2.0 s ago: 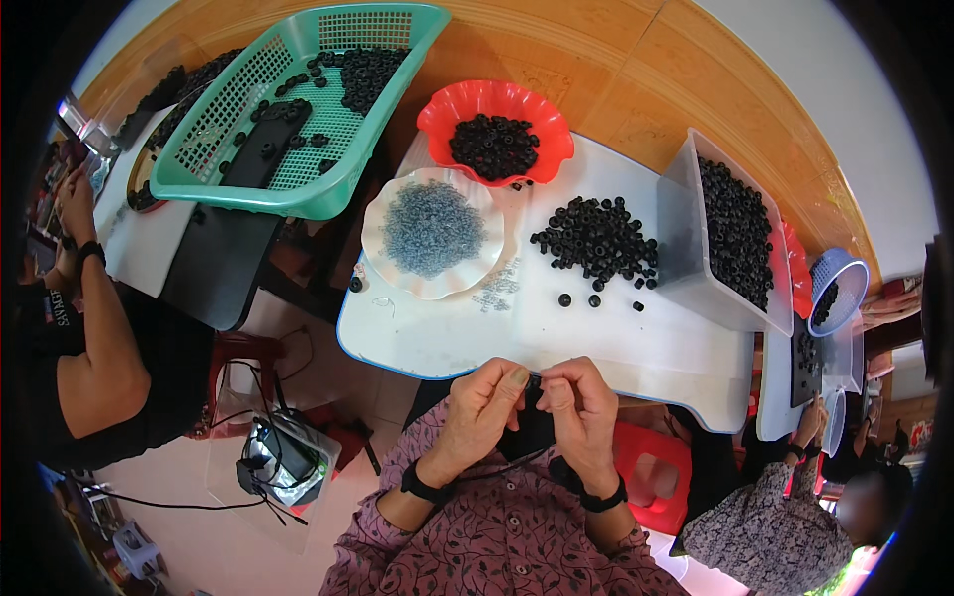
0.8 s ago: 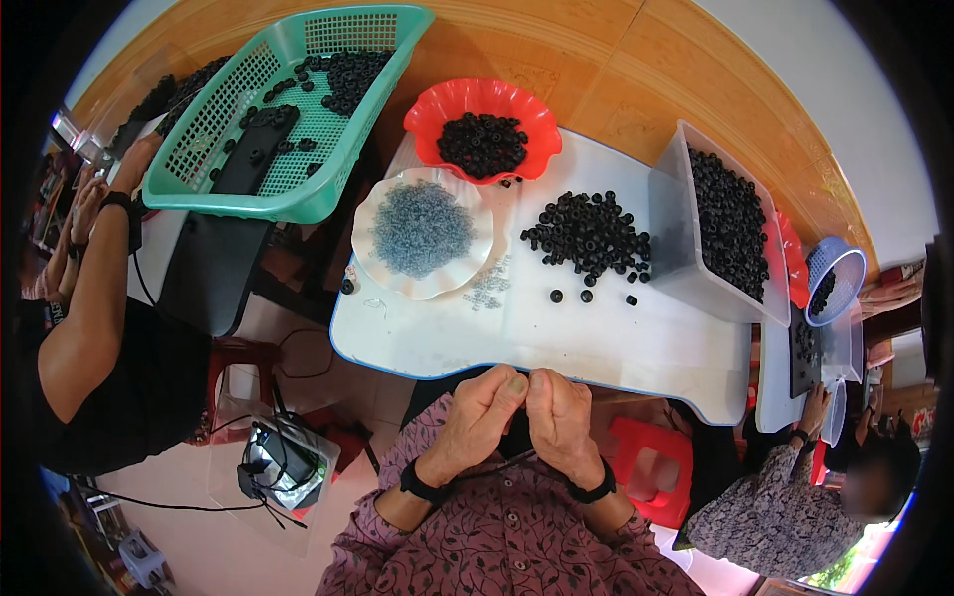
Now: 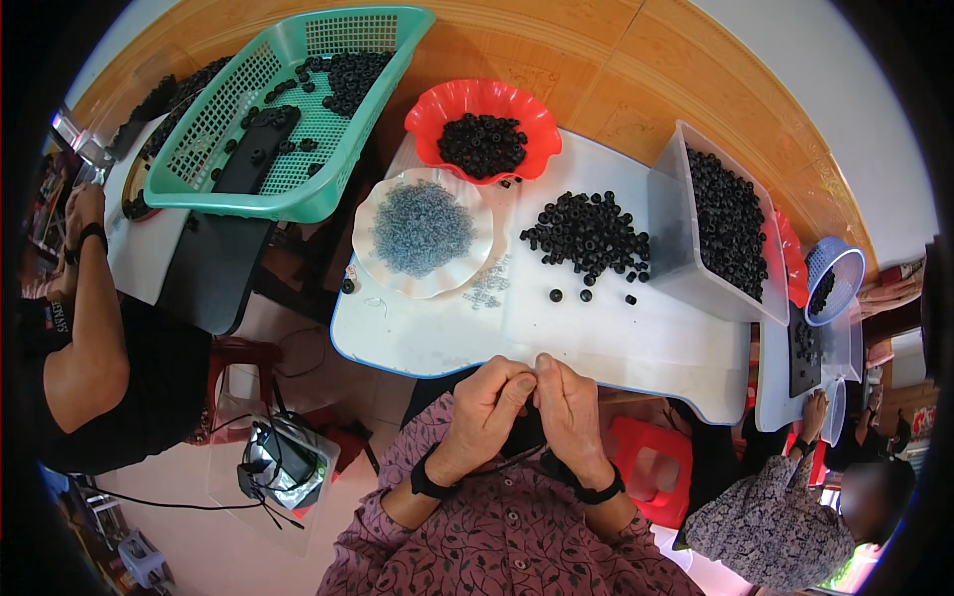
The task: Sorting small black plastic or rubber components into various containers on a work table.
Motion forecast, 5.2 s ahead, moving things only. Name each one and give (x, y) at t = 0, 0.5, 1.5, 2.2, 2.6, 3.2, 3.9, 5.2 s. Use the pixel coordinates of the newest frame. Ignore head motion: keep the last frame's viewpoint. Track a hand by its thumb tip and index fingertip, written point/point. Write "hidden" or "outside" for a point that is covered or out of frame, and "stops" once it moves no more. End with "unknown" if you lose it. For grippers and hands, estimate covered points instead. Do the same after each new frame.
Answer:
left hand: (530, 381)/(530, 383) (494, 355)/(514, 348) (499, 358)/(521, 358) (497, 357)/(518, 356) (493, 358)/(520, 352) (499, 366)/(522, 350) (501, 367)/(519, 349) (498, 375)/(512, 361)
right hand: (545, 361)/(536, 385) (542, 365)/(532, 375) (535, 375)/(536, 356) (529, 378)/(530, 363) (531, 375)/(533, 364) (534, 374)/(534, 361) (530, 373)/(532, 364) (519, 382)/(529, 372)

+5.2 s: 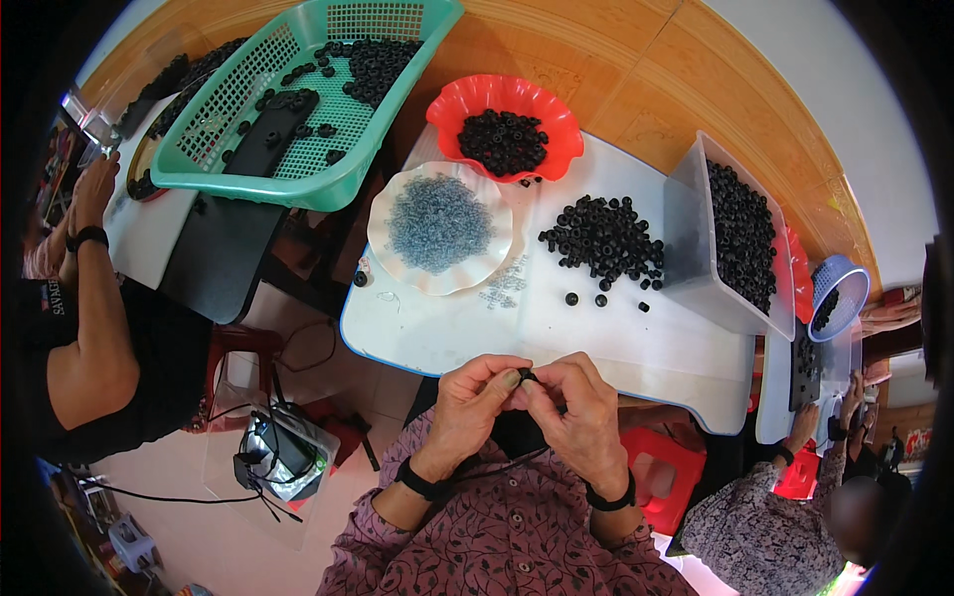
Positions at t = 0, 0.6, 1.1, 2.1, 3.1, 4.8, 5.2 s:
left hand: (512, 376)/(526, 363) (515, 377)/(527, 365) (525, 383)/(533, 372) (521, 380)/(531, 369) (496, 355)/(532, 354) (477, 323)/(478, 313) (469, 322)/(469, 311)
right hand: (533, 385)/(544, 375) (528, 392)/(541, 385) (529, 396)/(543, 392) (505, 369)/(524, 343) (575, 355)/(550, 333) (544, 209)/(536, 203) (519, 308)/(520, 303)

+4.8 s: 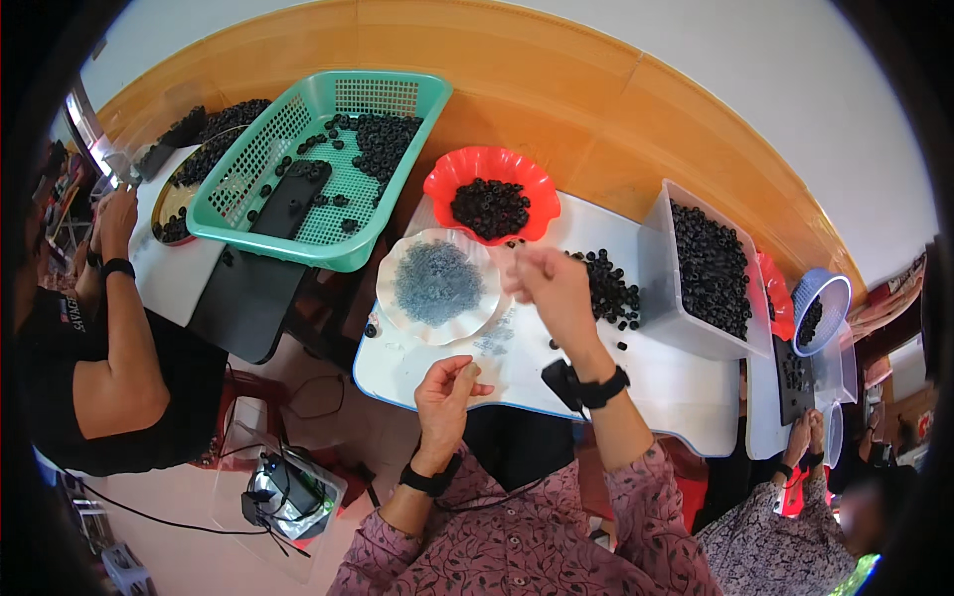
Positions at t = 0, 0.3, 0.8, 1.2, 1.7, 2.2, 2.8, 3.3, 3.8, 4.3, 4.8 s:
black plastic barrel housing: (553, 344) (553, 344) (553, 344) (553, 344) (553, 344) (553, 344) (553, 344) (556, 345) (563, 354) (554, 366) (545, 369)
small metal spring: hidden hidden hidden hidden hidden (469, 367) (513, 382) (576, 370) (576, 369) (566, 368) (555, 370)
right hand: (527, 267)/(520, 261) (511, 354)/(511, 350) (483, 361)/(492, 352) (484, 364)/(486, 354) (500, 373)/(497, 364) (478, 369)/(478, 360) (520, 383)/(525, 376) (581, 372)/(585, 368) (582, 372)/(584, 369) (572, 375)/(576, 368) (561, 376)/(565, 368)

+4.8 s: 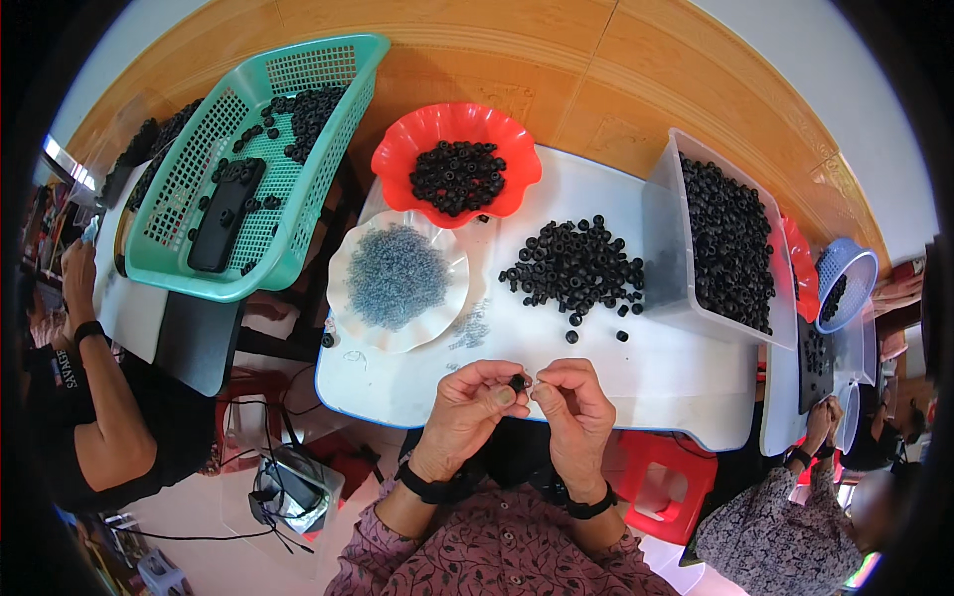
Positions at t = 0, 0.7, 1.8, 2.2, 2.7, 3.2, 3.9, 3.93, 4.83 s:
black plastic barrel housing: (517, 383) (511, 394) (500, 398) (494, 396) (480, 393) (482, 395) (490, 392) (491, 393) (502, 397)
small black plastic plunger: hidden hidden hidden (528, 301) (522, 338) (525, 358) (526, 369) (526, 371) (517, 394)
left hand: (507, 392)/(516, 368) (509, 405)/(515, 382) (496, 403)/(503, 387) (489, 399)/(496, 383) (472, 397)/(485, 378) (474, 398)/(486, 379) (479, 395)/(492, 378) (480, 395)/(493, 378) (488, 399)/(503, 379)
right hand: (539, 389)/(543, 379) (524, 400)/(528, 390) (542, 347)/(534, 328) (537, 310)/(533, 291) (532, 342)/(531, 331) (534, 367)/(529, 346) (528, 376)/(526, 361) (529, 378)/(526, 362) (522, 400)/(520, 388)

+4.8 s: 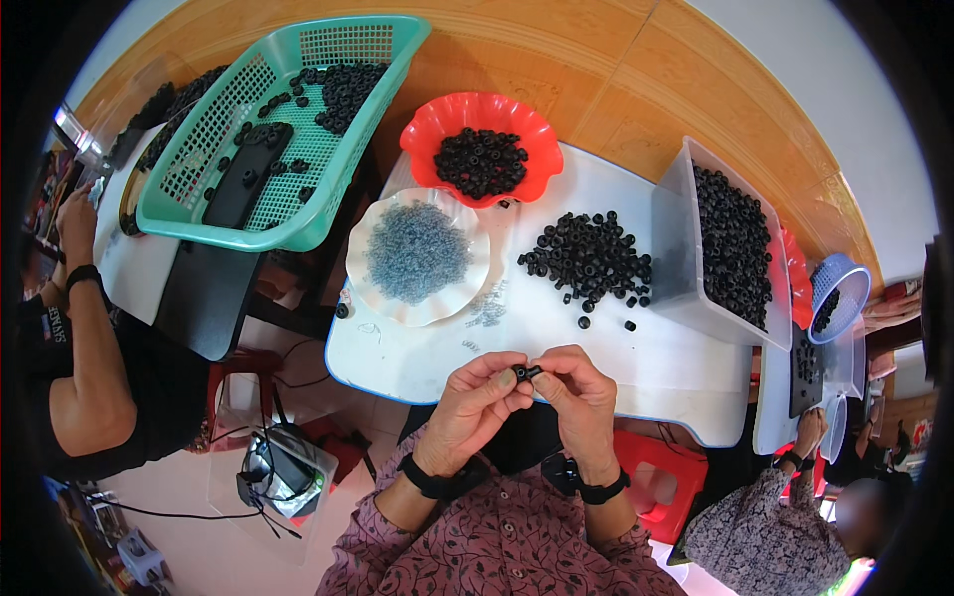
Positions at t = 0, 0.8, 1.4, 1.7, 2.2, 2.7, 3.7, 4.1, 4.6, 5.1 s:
black plastic barrel housing: (520, 372) (522, 374) (520, 376) (519, 375) (518, 378) (517, 378) hidden hidden (501, 380) (491, 378)
left hand: (505, 375)/(520, 357) (507, 377)/(523, 360) (505, 378)/(520, 359) (504, 378)/(519, 360) (504, 381)/(517, 361) (504, 384)/(514, 368) (513, 389)/(519, 377) (514, 392)/(518, 381) (486, 377)/(506, 362) (473, 370)/(497, 365)
right hand: (538, 378)/(537, 366) (537, 379)/(538, 363) (533, 382)/(535, 371) (531, 383)/(535, 371) (528, 385)/(537, 373) (528, 383)/(537, 376) (523, 400)/(528, 386) (500, 382)/(511, 362) (522, 375)/(517, 345) (500, 385)/(495, 363)

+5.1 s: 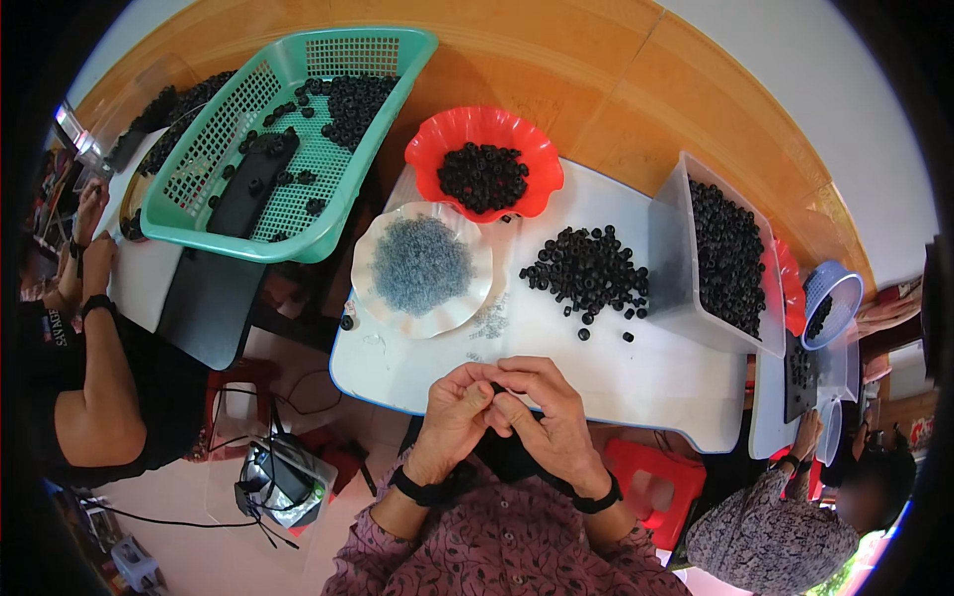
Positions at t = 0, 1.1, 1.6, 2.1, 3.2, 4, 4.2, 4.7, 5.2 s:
black plastic barrel housing: (583, 334) (583, 334) (583, 334) (583, 334) (583, 333) (571, 343) (570, 350) (556, 371) (551, 382)
small metal spring: hidden (472, 358) (484, 369) (518, 376) hidden (579, 358) (582, 358) (563, 373) (554, 382)
left hand: (478, 381)/(501, 375) (512, 433)/(517, 430) (479, 384)/(481, 369) (509, 379)/(515, 366) (554, 350)/(552, 333) (559, 353)/(565, 334) (558, 358)/(565, 339) (539, 376)/(555, 357) (535, 386)/(552, 371)
right hand: (506, 395)/(501, 373) (481, 367)/(485, 358) (499, 372)/(501, 364) (527, 379)/(527, 373) (586, 360)/(586, 333) (584, 365)/(585, 347) (584, 365)/(588, 349) (574, 382)/(580, 360) (564, 388)/(567, 373)

